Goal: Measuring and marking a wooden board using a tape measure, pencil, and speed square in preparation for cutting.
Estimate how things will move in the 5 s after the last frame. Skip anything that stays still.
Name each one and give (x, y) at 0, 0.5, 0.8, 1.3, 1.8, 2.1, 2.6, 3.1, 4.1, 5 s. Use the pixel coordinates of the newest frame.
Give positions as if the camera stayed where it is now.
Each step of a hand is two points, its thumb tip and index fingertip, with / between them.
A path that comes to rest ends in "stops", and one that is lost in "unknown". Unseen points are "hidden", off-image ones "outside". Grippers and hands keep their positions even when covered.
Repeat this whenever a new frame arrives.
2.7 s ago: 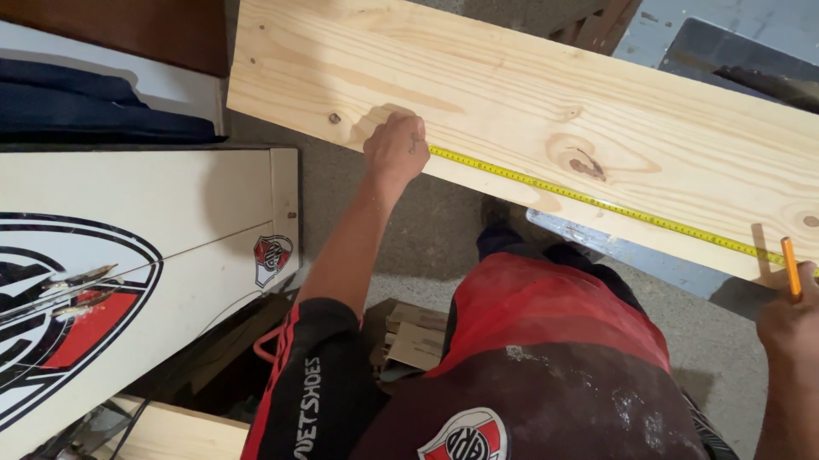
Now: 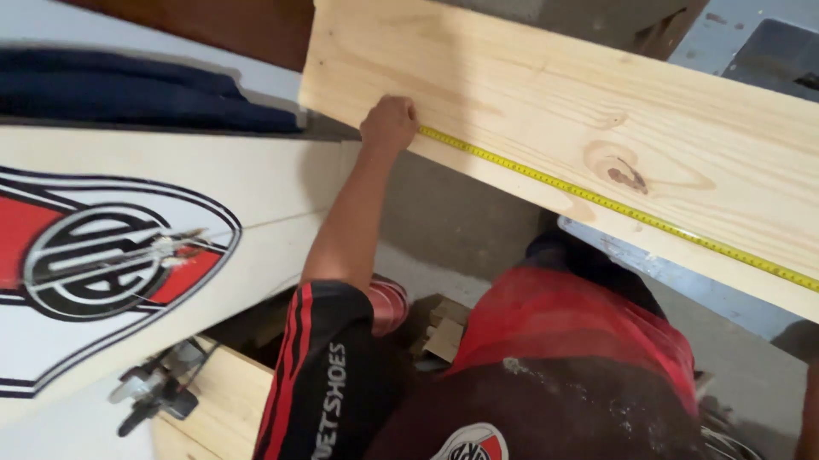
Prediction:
yellow tape measure: (582, 193) (558, 188) (505, 169) (440, 152) (404, 138) (406, 132) (386, 127) (380, 126) (381, 132) (386, 135)
orange carpenter pencil: hidden hidden hidden (490, 223) (479, 196) (492, 195) (487, 196) (493, 194) (501, 205) (492, 203)
left hand: (409, 119)/(412, 125) (385, 115)/(382, 117) (362, 110)/(366, 121) (330, 100)/(324, 114) (308, 85)/(304, 101) (308, 84)/(303, 97) (283, 80)/(284, 88) (277, 80)/(277, 87) (273, 82)/(273, 92) (277, 85)/(280, 93)

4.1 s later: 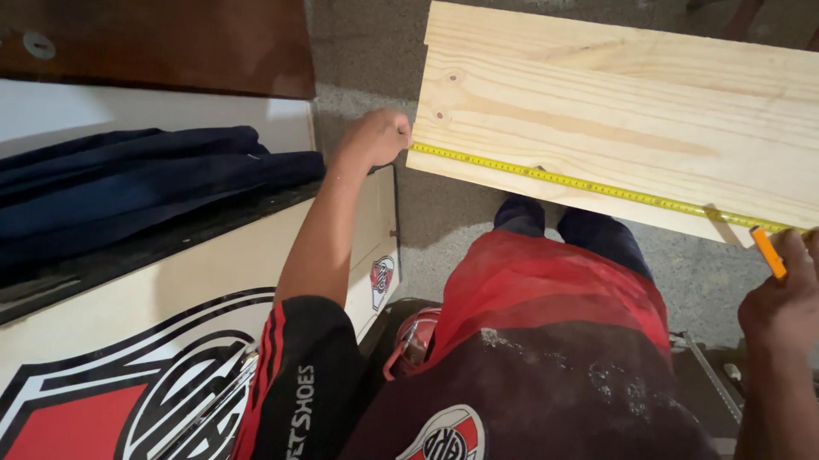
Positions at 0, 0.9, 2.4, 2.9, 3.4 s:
yellow tape measure: (582, 184) (591, 187) (596, 169) (618, 185) (727, 224)
orange carpenter pencil: (768, 253) (764, 254) hidden hidden outside
left hand: (403, 137)/(406, 151) (403, 139)/(404, 147) (407, 122)/(403, 135) (406, 128)/(405, 138) (397, 139)/(389, 156)

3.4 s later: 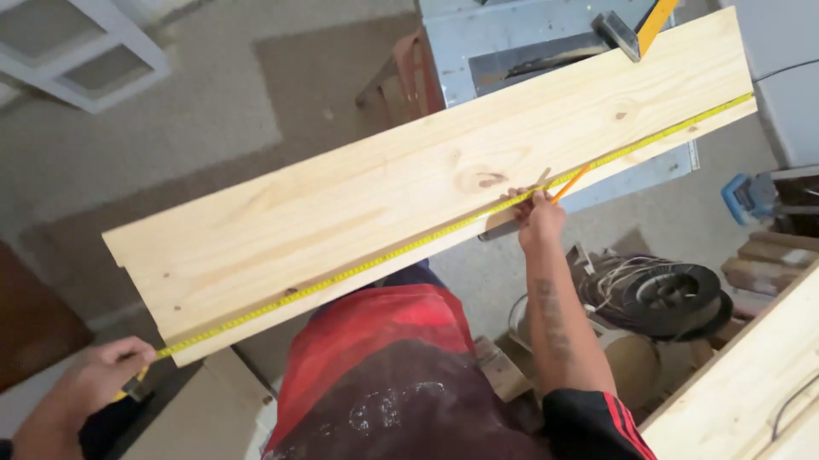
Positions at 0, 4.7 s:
yellow tape measure: (429, 238) (636, 210)
orange carpenter pencil: (568, 185) (588, 240)
right hand: (534, 190)/(531, 189) (580, 255)/(580, 273)

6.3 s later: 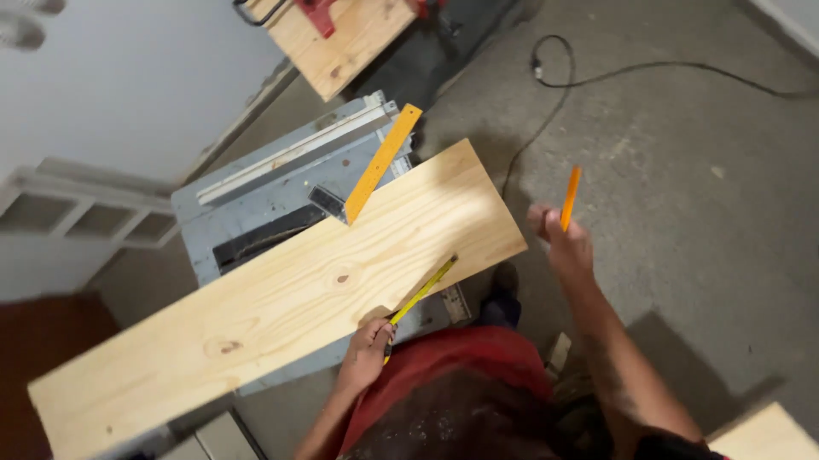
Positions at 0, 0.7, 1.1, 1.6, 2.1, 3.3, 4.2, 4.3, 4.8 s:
orange carpenter pencil: (569, 199) (503, 168) (566, 235) (538, 196) (525, 205) (526, 207) (530, 207) (527, 208) (523, 209)
left hand: (387, 324)/(393, 339) (404, 334)/(405, 339) (406, 335)/(402, 340) (407, 337)/(406, 344) (406, 336)/(404, 342) (404, 333)/(403, 337) (401, 331)/(401, 337) (400, 329)/(400, 335) (396, 323)/(392, 320)
right hand: (550, 213)/(531, 210) (502, 186)/(497, 194) (559, 250)/(550, 248) (531, 217)/(525, 212) (519, 227)/(518, 224) stops

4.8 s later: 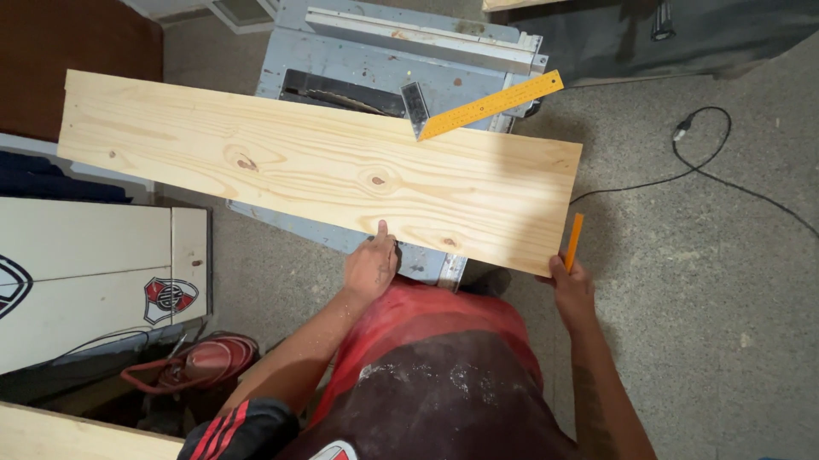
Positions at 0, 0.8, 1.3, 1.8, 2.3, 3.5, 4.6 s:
yellow tape measure: (397, 253) (398, 253) (400, 253) (401, 251) (402, 251) (358, 313) (383, 314)
orange carpenter pencil: (573, 243) (573, 243) (574, 242) (576, 242) (576, 244) (356, 241) (429, 313)
left hand: (393, 250)/(390, 245) (394, 249)/(392, 245) (394, 247)/(393, 244) (396, 245)/(394, 245) (399, 246)/(394, 247) (371, 296)/(379, 299) (388, 341)/(394, 308)
right hand: (556, 259)/(553, 252) (556, 258)/(553, 248) (556, 257)/(552, 247) (556, 256)/(553, 249) (558, 255)/(557, 248) (355, 251)/(347, 220) (407, 324)/(409, 313)

